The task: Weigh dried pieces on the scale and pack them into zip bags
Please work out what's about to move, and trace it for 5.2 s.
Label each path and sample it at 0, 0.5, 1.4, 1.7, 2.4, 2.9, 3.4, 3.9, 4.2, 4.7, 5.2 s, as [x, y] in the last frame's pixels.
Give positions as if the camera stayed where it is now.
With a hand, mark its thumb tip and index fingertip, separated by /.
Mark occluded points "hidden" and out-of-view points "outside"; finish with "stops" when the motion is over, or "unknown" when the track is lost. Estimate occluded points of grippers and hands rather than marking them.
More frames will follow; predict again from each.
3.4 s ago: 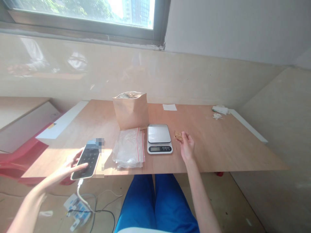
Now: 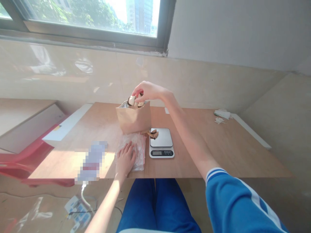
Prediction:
kraft paper pouch: [134, 118] [134, 118] [134, 118] [134, 118] [139, 118] [141, 129] [143, 129] [140, 123] [135, 115] stops
cluster of tan dried peel: [139, 102] [167, 142] [156, 150] [163, 140] stops
round pale dried peel with dark rim: [132, 101] [166, 134] [186, 141] [186, 142] [187, 141] [187, 141] [187, 141] [187, 141] [187, 141] [183, 139] [181, 128]
left hand: [134, 151]/[135, 145] [144, 151]/[141, 141] [161, 153]/[157, 145] [164, 143]/[163, 137] [130, 110]/[126, 106] [133, 137]/[131, 134] [136, 139]/[135, 136] [128, 117]/[126, 115] [121, 106]/[115, 102] [142, 150]/[140, 146] [138, 153]/[138, 152]
right hand: [138, 102]/[134, 99] [168, 138]/[168, 131] [186, 143]/[189, 141] [186, 146]/[188, 142] [178, 150]/[172, 150] [149, 139]/[142, 135] [145, 135]/[142, 134] [169, 140]/[168, 141] [164, 131]/[164, 135] [181, 139]/[178, 135] [179, 138]/[179, 132]

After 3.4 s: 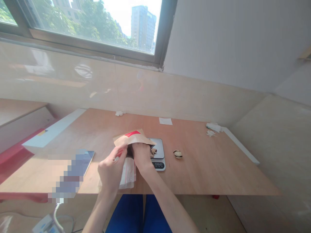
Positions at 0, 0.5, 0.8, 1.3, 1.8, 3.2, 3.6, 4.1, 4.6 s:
kraft paper pouch: [134, 139] [131, 133] [127, 124] stops
clear zip bag with red seal: [126, 173] [126, 173] [126, 173] [126, 173] [126, 159] [137, 165] [137, 161] [134, 160] [140, 162]
cluster of tan dried peel: [154, 151] [154, 151] [154, 151] [154, 151] [154, 151] [153, 155] [150, 143] hidden hidden
round pale dried peel with dark rim: [178, 154] [178, 154] [178, 154] [175, 151] [173, 140] stops
small tan dried peel piece: hidden [157, 148] [156, 142] [156, 144] [156, 144] [156, 144] [156, 144] [155, 144] [148, 141]
left hand: [125, 150]/[125, 146] [119, 126]/[118, 124] [114, 114]/[109, 110] [131, 162]/[130, 157] [127, 164]/[127, 164] [126, 151]/[126, 154] [126, 148]/[129, 150] [122, 152]/[125, 153] [129, 152]/[132, 150]
right hand: [136, 145]/[133, 144] [160, 152]/[159, 153] [157, 142]/[157, 146] [173, 151]/[171, 146] [171, 150]/[171, 143] [151, 157]/[151, 151] [153, 152]/[152, 138] [154, 148]/[152, 142] [149, 144]/[149, 138]

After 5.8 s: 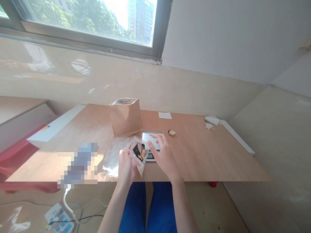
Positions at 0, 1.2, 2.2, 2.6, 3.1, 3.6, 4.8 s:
clear zip bag with red seal: [138, 153] [148, 171] [146, 173] [145, 176] [143, 174] [147, 173] [148, 173]
left hand: [131, 146]/[132, 146] [131, 153]/[132, 154] [126, 157]/[127, 158] [125, 157]/[127, 159] [123, 156]/[126, 160] [129, 157]/[128, 158] [139, 160]/[138, 158]
right hand: [150, 142]/[149, 137] [175, 155]/[163, 161] [168, 155]/[161, 158] [171, 157]/[163, 160] [162, 156]/[158, 158] [166, 155]/[164, 157] [156, 158]/[154, 159]

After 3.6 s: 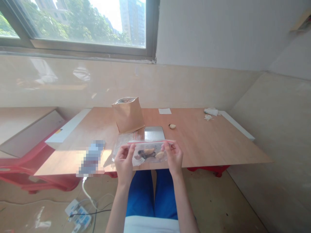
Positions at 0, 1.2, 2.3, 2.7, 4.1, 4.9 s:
clear zip bag with red seal: [148, 153] [149, 153] [150, 154] [150, 154] [192, 141] [191, 133]
round pale dried peel with dark rim: [172, 126] [172, 126] [172, 126] [172, 126] [172, 126] [160, 127]
left hand: [134, 145]/[133, 147] [142, 148]/[141, 148] [145, 149]/[147, 149] [148, 150]/[148, 151] [125, 136]/[135, 139] [123, 116]/[118, 113]
right hand: [165, 142]/[164, 144] [157, 145]/[156, 147] [151, 148]/[151, 149] [150, 147]/[151, 151] [185, 140]/[189, 138] [161, 129]/[158, 125]

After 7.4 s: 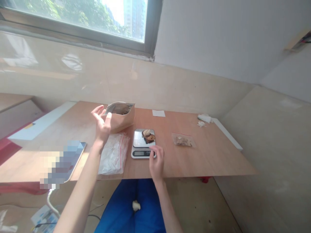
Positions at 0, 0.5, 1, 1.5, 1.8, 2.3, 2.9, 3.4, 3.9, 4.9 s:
curled pale dried peel piece: [137, 206] [138, 203] [152, 196] [167, 191] [167, 191] [168, 194] [158, 175] [151, 135] stops
dark dried peel piece: [147, 140] [147, 140] [147, 140] [150, 139] [149, 138] [126, 142] [125, 151] [123, 152] [142, 160] [159, 156]
left hand: [110, 113]/[102, 107] [112, 116]/[108, 111] [111, 117]/[106, 110] [150, 141]/[151, 138] [148, 137]/[148, 137] [124, 141]/[121, 142] [124, 151]/[120, 149] [122, 151]/[119, 149] [139, 157]/[138, 156] [144, 161]/[144, 163]
right hand: [153, 153]/[148, 148] [141, 208]/[135, 203] [155, 196]/[153, 188] [168, 193]/[165, 187] [169, 190]/[166, 185] [169, 189]/[163, 186] [161, 172]/[156, 170] [151, 131]/[153, 133] [150, 163]/[147, 157] [158, 159]/[159, 155]

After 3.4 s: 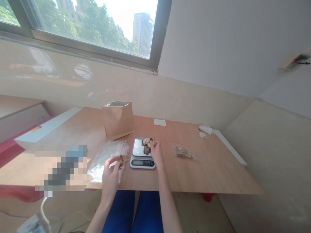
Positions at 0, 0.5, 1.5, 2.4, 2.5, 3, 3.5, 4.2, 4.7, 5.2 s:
kraft paper pouch: [119, 120] [119, 120] [119, 120] [119, 120] [119, 120] [119, 120] [119, 120] [119, 120] [122, 122] [128, 135]
clear zip bag with red seal: [104, 161] [104, 161] [104, 161] [104, 161] [104, 161] [110, 160] [111, 159] [111, 163] stops
dark dried peel piece: [122, 160] [141, 170] [158, 166] [139, 149] stops
reddish brown dried peel piece: [146, 150] [146, 150] [146, 150] [146, 150] [146, 150] [146, 150] [146, 150] [146, 149] [145, 148] [158, 156]
left hand: [121, 158]/[118, 157] [138, 166]/[137, 165] [142, 171]/[142, 173] [124, 159]/[121, 158] [122, 159]/[117, 157] [122, 162]/[120, 165] [107, 156]/[105, 164] [109, 114]/[105, 109] [113, 115]/[110, 115] [120, 137]/[121, 135]
right hand: [152, 140]/[154, 142] [148, 173]/[146, 167] [157, 169]/[158, 165] [151, 201]/[144, 201] [151, 205]/[144, 206] [128, 172]/[127, 168] [136, 168]/[132, 168] [142, 144]/[138, 142] [145, 155]/[144, 148] [160, 159]/[158, 159]

